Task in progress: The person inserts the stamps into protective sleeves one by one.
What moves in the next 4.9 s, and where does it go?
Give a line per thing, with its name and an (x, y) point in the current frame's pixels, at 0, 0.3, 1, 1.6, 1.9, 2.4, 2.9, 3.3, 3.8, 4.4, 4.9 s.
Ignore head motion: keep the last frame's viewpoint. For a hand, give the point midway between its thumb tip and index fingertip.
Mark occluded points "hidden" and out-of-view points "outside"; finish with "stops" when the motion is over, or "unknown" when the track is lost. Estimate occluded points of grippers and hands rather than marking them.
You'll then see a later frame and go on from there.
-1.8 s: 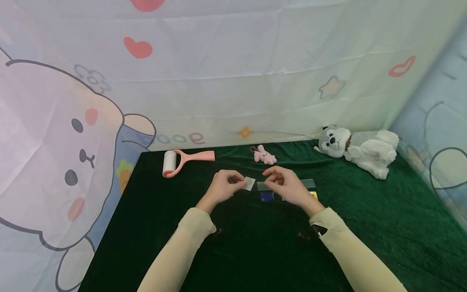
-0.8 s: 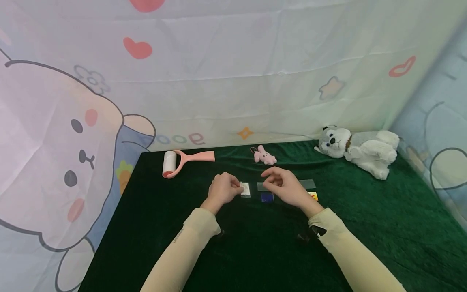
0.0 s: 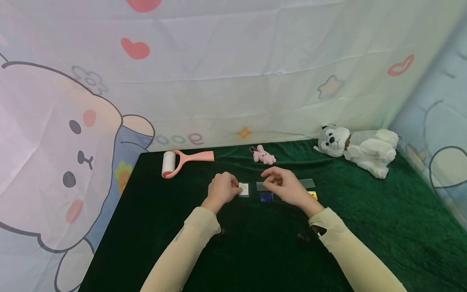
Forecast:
left hand: (238, 184) (237, 183) (239, 174) (240, 174) (240, 174) (241, 174) (242, 175) (241, 175) (242, 175) (244, 176) (252, 179)
right hand: (260, 177) (260, 177) (263, 179) (265, 182) (264, 184) (264, 190) (264, 191) (264, 191) (264, 192) (263, 191) (267, 190)

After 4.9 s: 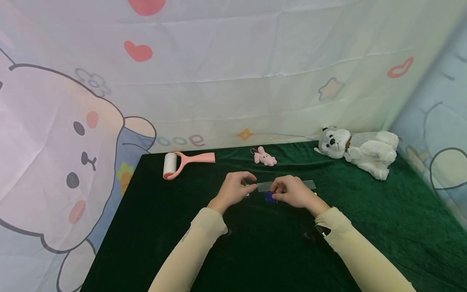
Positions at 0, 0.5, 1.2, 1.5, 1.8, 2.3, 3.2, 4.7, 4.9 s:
dark blue stamp: (270, 197) (273, 197) (275, 196) (276, 196) (276, 195) (274, 188) (270, 180) stops
right hand: (268, 191) (272, 190) (274, 190) (274, 189) (274, 188) (273, 182) (271, 175) stops

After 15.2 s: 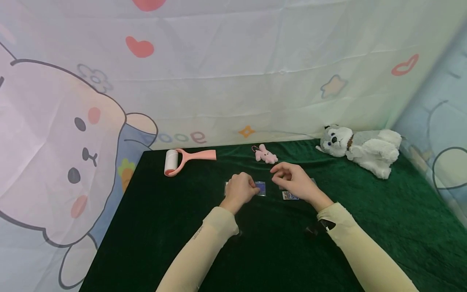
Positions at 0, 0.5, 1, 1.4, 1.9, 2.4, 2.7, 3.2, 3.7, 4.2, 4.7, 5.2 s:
white-bordered multicolored picture stamp: (290, 195) (290, 195) (290, 195) (290, 195) (290, 195) (291, 195) (292, 195) (293, 197) (295, 195) (297, 189) stops
left hand: (254, 185) (254, 184) (254, 177) (255, 177) (258, 177) (262, 177) (265, 177) (269, 177) (272, 177) (277, 178) stops
right hand: (268, 173) (270, 173) (276, 175) (282, 181) (287, 188) (288, 190) (289, 191) (288, 192) (291, 190) (292, 183) stops

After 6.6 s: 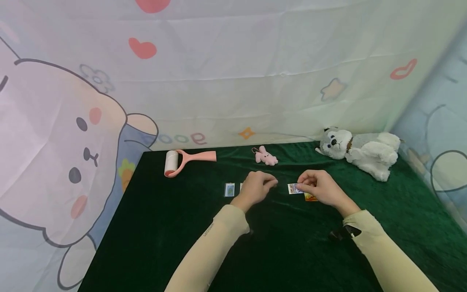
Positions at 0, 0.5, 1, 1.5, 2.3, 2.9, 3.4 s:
white-bordered multicolored picture stamp: (296, 188) (292, 189) (288, 188) (284, 186) (280, 185) (278, 180) (278, 180)
clear plastic stamp sleeve: (279, 183) (275, 185) (269, 187) (264, 185) stops
left hand: (273, 179) (268, 181) (262, 181) (257, 179) stops
right hand: (292, 182) (289, 183) (286, 181) (283, 179) (279, 179) (278, 176) (278, 175)

